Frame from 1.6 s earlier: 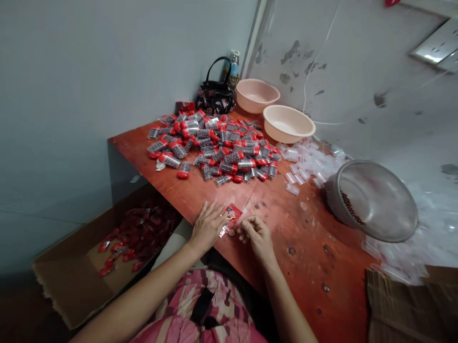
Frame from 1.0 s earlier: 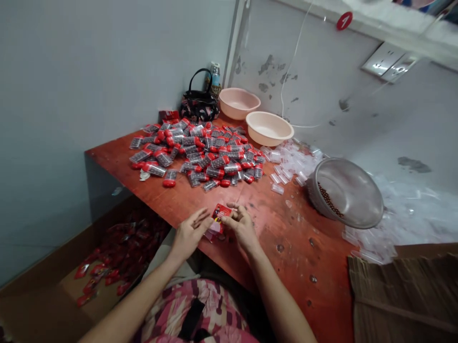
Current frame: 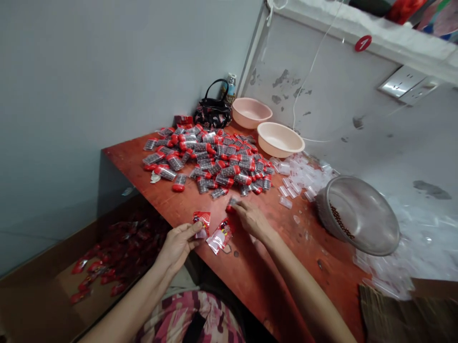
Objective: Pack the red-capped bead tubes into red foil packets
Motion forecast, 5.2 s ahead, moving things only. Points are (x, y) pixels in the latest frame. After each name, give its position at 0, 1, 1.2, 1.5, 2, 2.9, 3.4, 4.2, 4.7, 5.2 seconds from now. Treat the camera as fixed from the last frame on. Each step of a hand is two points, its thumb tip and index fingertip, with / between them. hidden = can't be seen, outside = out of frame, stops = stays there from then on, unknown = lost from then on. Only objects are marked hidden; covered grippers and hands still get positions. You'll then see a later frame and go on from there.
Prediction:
red-capped bead tube: (232, 205) (208, 237) (209, 236) (210, 234) (210, 238) (205, 240) (200, 235) hidden hidden hidden
left hand: (202, 223)/(201, 230) (199, 218)/(198, 221) (202, 222)/(203, 223) (209, 227)/(211, 231) (212, 230)/(213, 240) unknown
right hand: (240, 211)/(231, 204) (211, 240)/(209, 239) (211, 240)/(210, 238) (211, 241)/(211, 238) (214, 239)/(213, 242) (208, 243)/(209, 244) (207, 245)/(208, 242) (237, 233)/(236, 234) (241, 233)/(241, 230) (225, 230)/(225, 219)

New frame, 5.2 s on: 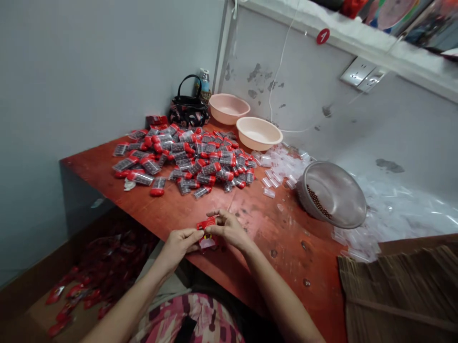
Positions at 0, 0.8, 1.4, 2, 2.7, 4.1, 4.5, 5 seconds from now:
red foil packet: (207, 231) (189, 228) (181, 219) (179, 220) (186, 220) (185, 225) (183, 223) (181, 226)
red-capped bead tube: hidden (233, 194) (197, 233) (197, 234) (195, 234) (191, 235) (188, 235) (185, 240)
left hand: (205, 232)/(209, 234) (189, 224)/(189, 229) (179, 218)/(178, 219) (176, 219)/(175, 220) (191, 226)/(193, 227) (189, 230)/(193, 231) (184, 230)/(189, 231) (182, 232)/(184, 234)
right hand: (207, 229)/(208, 217) (231, 199)/(235, 194) (196, 242)/(196, 238) (196, 242)/(197, 240) (194, 243)/(195, 240) (198, 240)/(200, 237) (196, 243)/(197, 238) (193, 246)/(195, 243)

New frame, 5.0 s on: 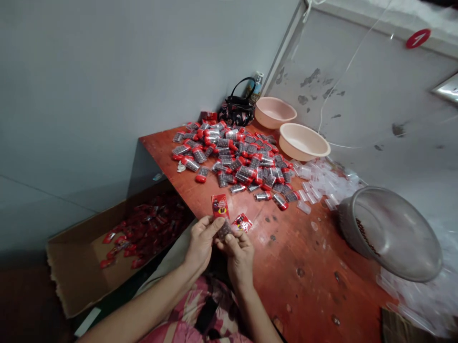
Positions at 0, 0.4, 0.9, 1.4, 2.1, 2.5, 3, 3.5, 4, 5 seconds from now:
red foil packet: (221, 213) (221, 213) (216, 217) (213, 217) (212, 219) (214, 218) (212, 221) (216, 219) (219, 221) (206, 227)
red-capped bead tube: (223, 227) (223, 227) (218, 230) (217, 231) (215, 235) (217, 232) (215, 236) (219, 231) (220, 232) (208, 239)
left hand: (223, 219)/(223, 221) (221, 218)/(223, 224) (218, 220)/(221, 225) (218, 221)/(219, 227) (214, 223)/(215, 229) (214, 225)/(216, 230) (215, 227)/(216, 230) (212, 227)/(218, 226) (210, 230)/(213, 227) (209, 222)/(211, 221)

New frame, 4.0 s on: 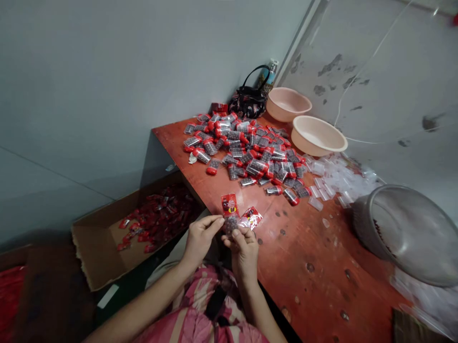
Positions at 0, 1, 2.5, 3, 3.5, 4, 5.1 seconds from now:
red foil packet: (230, 212) (218, 217) (217, 218) (217, 218) (219, 222) (220, 221) hidden
red-capped bead tube: (231, 223) (220, 228) (220, 232) (221, 234) (221, 238) (221, 237) hidden
left hand: (222, 220)/(224, 218) (221, 212)/(222, 212) (222, 219)/(227, 221) (224, 224)/(225, 224) (229, 230)/(230, 231) (225, 229)/(229, 225) (198, 164)/(197, 159)
right hand: (234, 230)/(237, 230) (224, 236)/(226, 237) (226, 234)/(227, 237) (225, 237)/(226, 239) (226, 238)/(228, 237) (224, 233)/(230, 235) (251, 239)/(248, 243)

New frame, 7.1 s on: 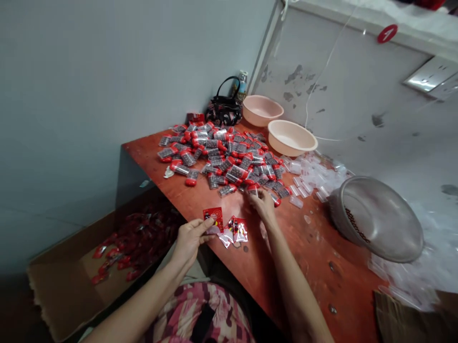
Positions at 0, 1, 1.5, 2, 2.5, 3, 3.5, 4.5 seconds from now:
red foil packet: (213, 221) (212, 224) (214, 229) (216, 230) (210, 233) (211, 226) (211, 218) (217, 218)
red-capped bead tube: (253, 190) (231, 218) (223, 228) (226, 225) (218, 227) (237, 230) (223, 243) (228, 239)
left hand: (212, 218)/(212, 224) (215, 225)/(216, 230) (215, 230)/(214, 238) unknown
right hand: (252, 196)/(253, 193) (231, 222)/(230, 219) (226, 230)/(224, 229) (226, 228)/(226, 226) (221, 231)/(219, 230) (237, 231)/(235, 226) (223, 249)/(222, 244) (229, 244)/(228, 240)

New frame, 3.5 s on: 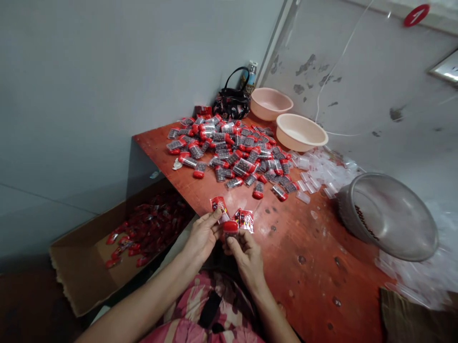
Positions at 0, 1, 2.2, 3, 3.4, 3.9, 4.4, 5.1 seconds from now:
red foil packet: (219, 209) (225, 208) (231, 213) (220, 215) (218, 214) (169, 209) hidden hidden
red-capped bead tube: (230, 233) (236, 230) (234, 230) (225, 225) (221, 226) (174, 209) hidden hidden
left hand: (222, 211)/(221, 215) (226, 209)/(226, 213) (236, 222)/(237, 227) (227, 219)/(228, 221) (220, 219)/(224, 223) (179, 218)/(189, 215) (247, 225)/(252, 216) (243, 220)/(243, 208)
right hand: (231, 238)/(229, 234) (236, 234)/(235, 231) (234, 233)/(238, 227) (232, 237)/(233, 227) (227, 238)/(229, 229) (223, 228)/(228, 223) (262, 226)/(260, 226) (253, 212)/(256, 206)

